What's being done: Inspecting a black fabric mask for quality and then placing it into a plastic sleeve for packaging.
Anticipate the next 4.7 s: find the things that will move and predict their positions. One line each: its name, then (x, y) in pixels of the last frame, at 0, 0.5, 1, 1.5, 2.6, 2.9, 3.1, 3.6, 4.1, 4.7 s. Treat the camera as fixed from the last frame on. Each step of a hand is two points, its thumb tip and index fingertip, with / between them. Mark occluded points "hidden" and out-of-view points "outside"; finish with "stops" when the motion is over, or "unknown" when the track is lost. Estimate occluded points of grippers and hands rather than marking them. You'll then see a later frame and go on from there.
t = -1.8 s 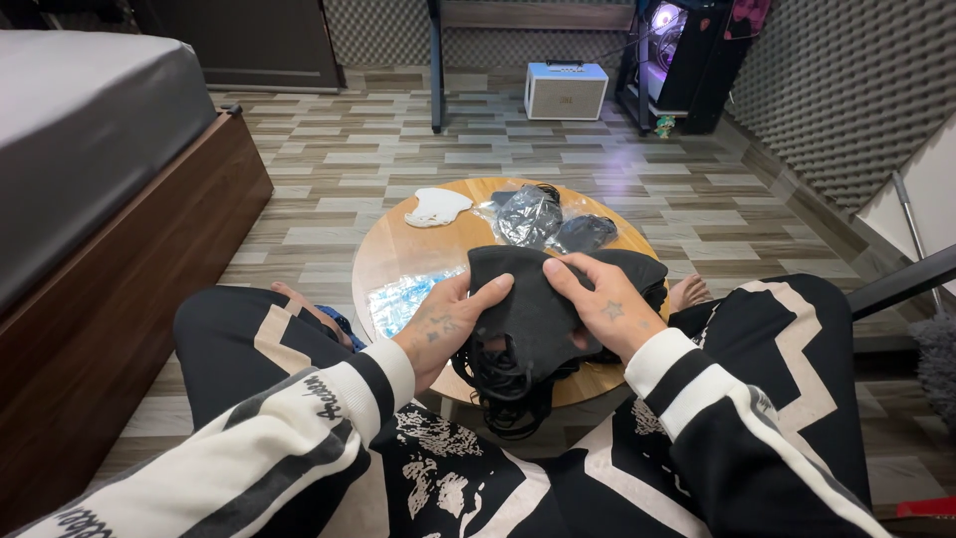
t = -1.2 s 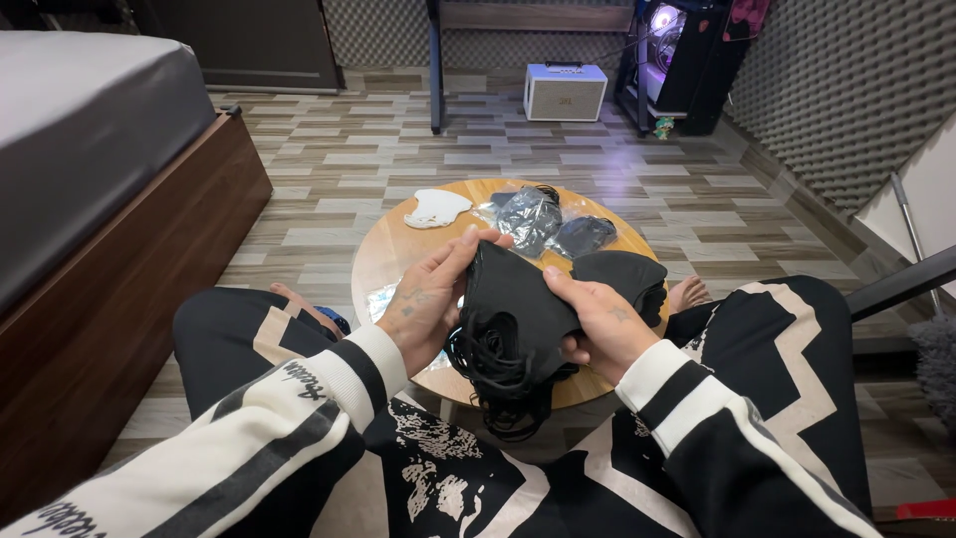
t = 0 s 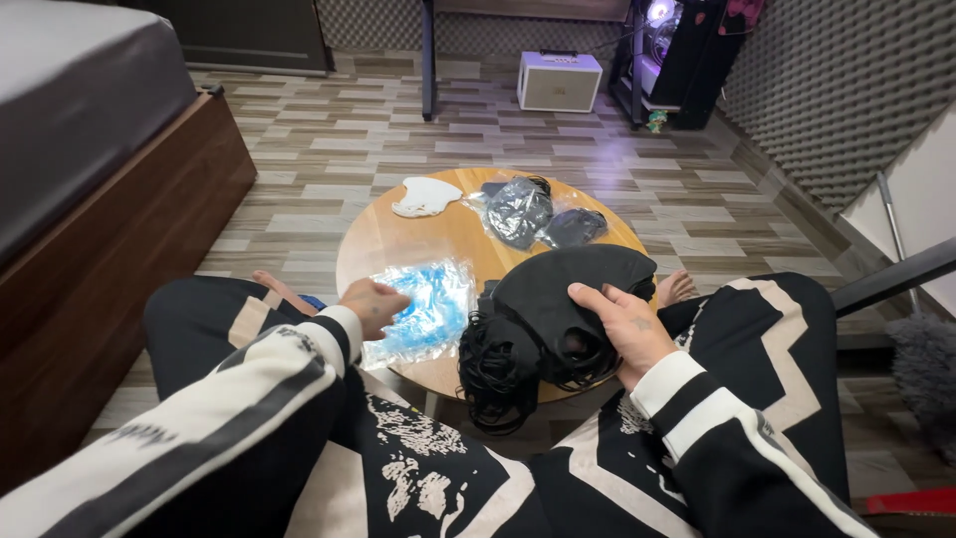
stack of black fabric masks: (553, 311) (560, 317) (560, 325) (557, 310) (545, 305) (557, 257) (545, 260) (512, 308) (500, 313) (504, 289)
clear plastic sleeve: (418, 309) (418, 309) (420, 303) (422, 270) (436, 315) (447, 325) (448, 330) (477, 319) (494, 311) (496, 284)
left hand: (403, 306)/(395, 297) (404, 318)/(380, 333) (399, 308)/(377, 315) (416, 258)/(394, 252) (458, 265)/(452, 259) (471, 278)/(464, 268) (475, 283)/(469, 271) (492, 297)/(491, 281) (507, 227)/(484, 168) (500, 283)/(486, 280)
right hand: (560, 285)/(571, 283) (572, 297)/(572, 299) (571, 303)/(571, 307) (569, 291)/(562, 306) (543, 292)/(554, 276) (569, 239)/(571, 220) (554, 237)/(553, 207) (508, 296)/(499, 276) (516, 299)/(506, 288) (521, 281)/(512, 284)

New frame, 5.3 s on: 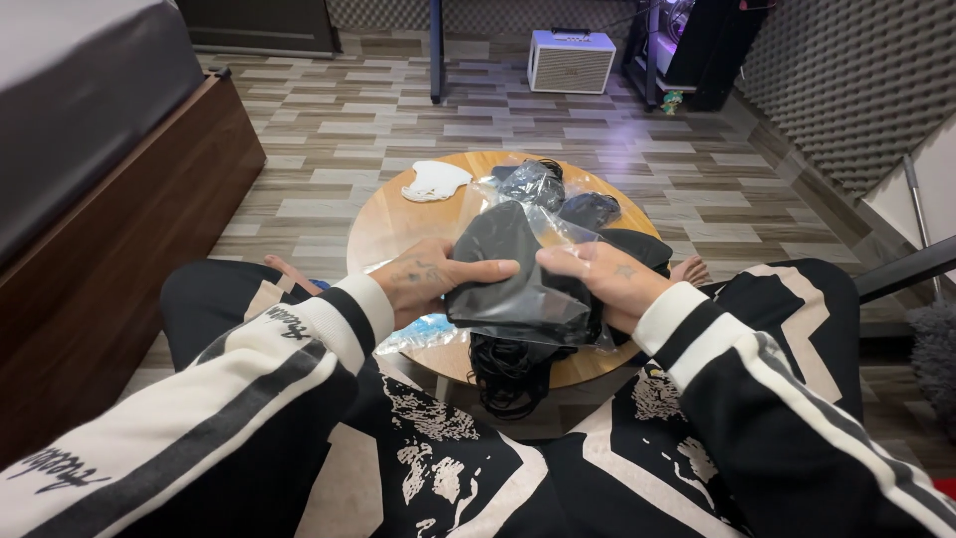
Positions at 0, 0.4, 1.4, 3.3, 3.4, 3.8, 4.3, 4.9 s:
stack of black fabric masks: (515, 275) (500, 248) (539, 217) hidden hidden hidden hidden hidden
clear plastic sleeve: (526, 272) (511, 243) (536, 220) hidden hidden hidden hidden hidden
left hand: (528, 272)/(506, 270) (505, 244)/(478, 243) (495, 223)/(490, 227) (369, 242)/(372, 242) (369, 243)/(372, 242) (371, 247)/(373, 245) (391, 251)/(391, 251) (483, 328)/(449, 347)
right hand: (535, 257)/(524, 270) (587, 232)/(570, 232) (621, 215)/(600, 225) unknown

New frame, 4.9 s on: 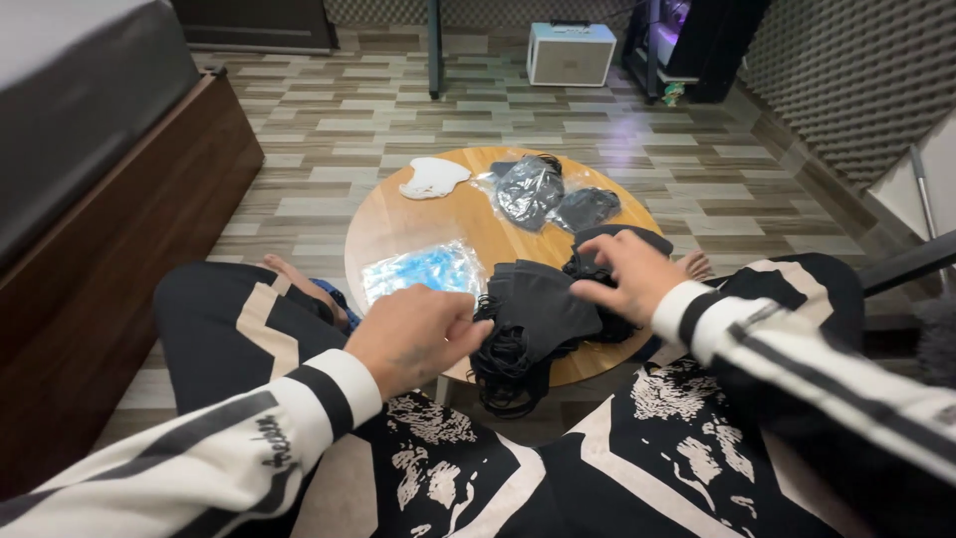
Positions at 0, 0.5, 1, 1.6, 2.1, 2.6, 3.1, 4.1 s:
black fabric mask: (541, 306) (541, 306) (564, 296) (501, 320) (492, 326) stops
black fabric mask: hidden hidden hidden hidden (553, 293) (553, 293) (572, 286) (509, 313)
left hand: (481, 327)/(447, 346) (467, 322)/(437, 336) (494, 312)/(471, 286) (511, 295)/(508, 313) (495, 293)/(494, 303) (491, 291)/(492, 297) (486, 283)/(485, 292) (474, 239)/(506, 309)
right hand: (573, 290)/(583, 254) (558, 323)/(570, 281) (589, 271)/(590, 264) (533, 274)/(526, 270) (557, 320)/(580, 282) (567, 318)/(584, 284) (613, 271)/(614, 265) (523, 288)/(530, 285)

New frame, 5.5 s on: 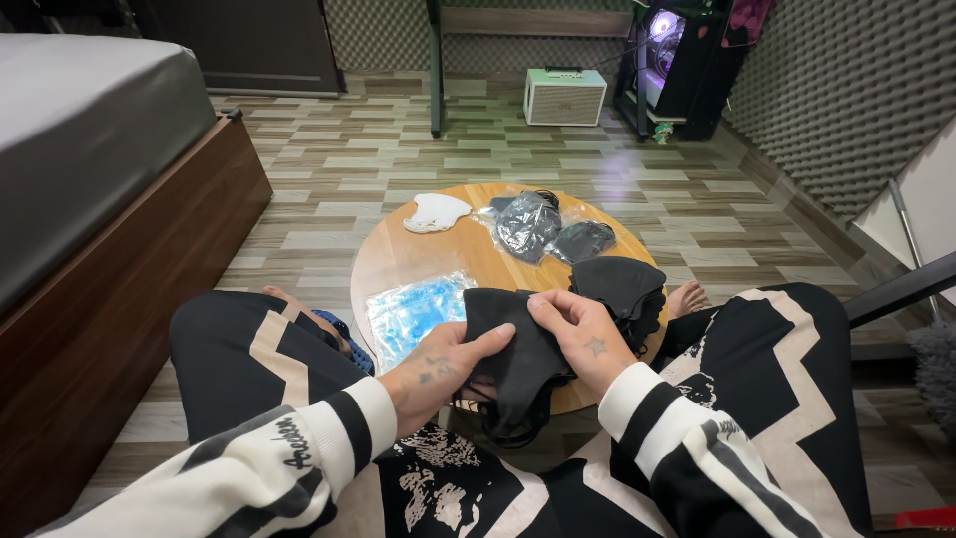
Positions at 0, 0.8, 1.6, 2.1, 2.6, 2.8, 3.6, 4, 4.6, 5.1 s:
black fabric mask: (511, 347) (494, 330) (490, 327) (487, 325) (486, 323) (473, 315) (492, 319) (504, 331) (507, 332) (512, 335)
black fabric mask: hidden (558, 322) (570, 322) (588, 314) (580, 318) (607, 285) (507, 326) hidden hidden hidden
left hand: (524, 320)/(523, 347) (489, 311)/(499, 330) (487, 307)/(495, 326) (484, 303)/(490, 324) (484, 301)/(489, 322) (471, 293)/(473, 314) (493, 281)/(505, 328) (485, 277)/(507, 331) (468, 256)/(479, 257) (528, 309)/(525, 338)
right hand: (532, 300)/(519, 309) (564, 358)/(590, 324) (599, 340)/(610, 307) (617, 339)/(635, 322) (620, 316)/(624, 311) (649, 289)/(647, 281) (540, 312)/(547, 309) (531, 299)/(531, 291) (536, 292)/(518, 304) (534, 290)/(522, 300)

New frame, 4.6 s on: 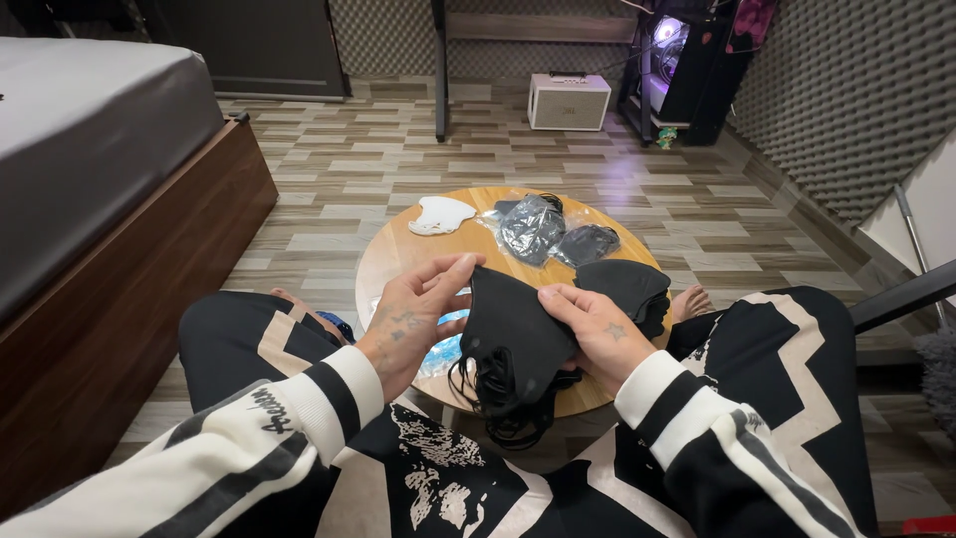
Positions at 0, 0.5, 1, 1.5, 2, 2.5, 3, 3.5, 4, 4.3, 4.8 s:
black fabric mask: (512, 332) (517, 335) (495, 327) (497, 328) (495, 326) (476, 317) (501, 328) (512, 337) (515, 339) (516, 338) (496, 331)
black fabric mask: hidden hidden (556, 324) (556, 324) (571, 312) (566, 328) (513, 328) hidden hidden hidden hidden
left hand: (474, 257)/(485, 258) (533, 309)/(530, 339) (494, 307)/(494, 326) (490, 310)/(493, 325) (490, 308)/(491, 324) (480, 301)/(483, 322) (509, 295)/(512, 332) (498, 290)/(514, 325) (480, 273)/(488, 274) (486, 266)/(506, 286) (504, 309)/(504, 338)
right hand: (541, 293)/(523, 305) (539, 291)/(527, 301) (566, 327)/(578, 313) (570, 349)/(593, 318) (598, 305)/(608, 301) (579, 290)/(575, 283) (534, 307)/(539, 307) (538, 297)/(529, 304) (536, 303)/(518, 315) (541, 299)/(523, 309) (574, 301)/(574, 301)

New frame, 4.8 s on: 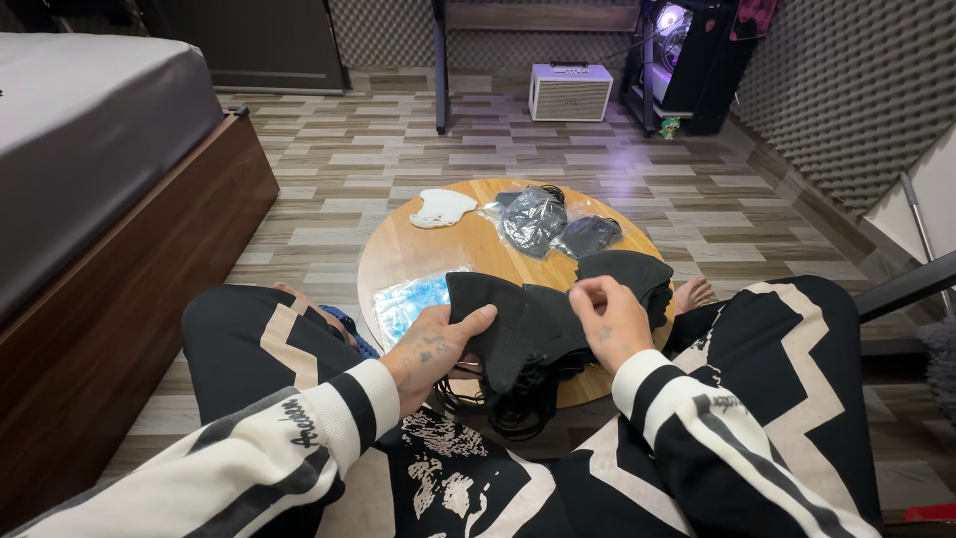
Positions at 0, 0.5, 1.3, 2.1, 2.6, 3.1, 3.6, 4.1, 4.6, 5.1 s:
black fabric mask: (497, 324) (500, 324) (497, 322) (486, 309) (503, 320) (514, 330) (517, 333) (513, 320) stops
black fabric mask: (556, 318) (556, 318) (576, 317) (509, 330) (513, 323) hidden hidden hidden hidden hidden
left hand: (505, 302)/(505, 331) (500, 306)/(499, 325) (496, 300)/(498, 319) (499, 294)/(502, 323) (495, 277)/(511, 326) (505, 280)/(514, 312) (472, 264)/(488, 274) (505, 304)/(508, 324) (500, 307)/(506, 318) (498, 306)/(504, 316)
right hand: (576, 293)/(576, 294) (572, 344)/(597, 313) (613, 313)/(615, 305) (542, 312)/(542, 302) (540, 299)/(548, 302) (538, 300)/(529, 306) (536, 297)/(521, 312) (556, 274)/(544, 294) (568, 344)/(585, 311) (576, 344)/(597, 304)

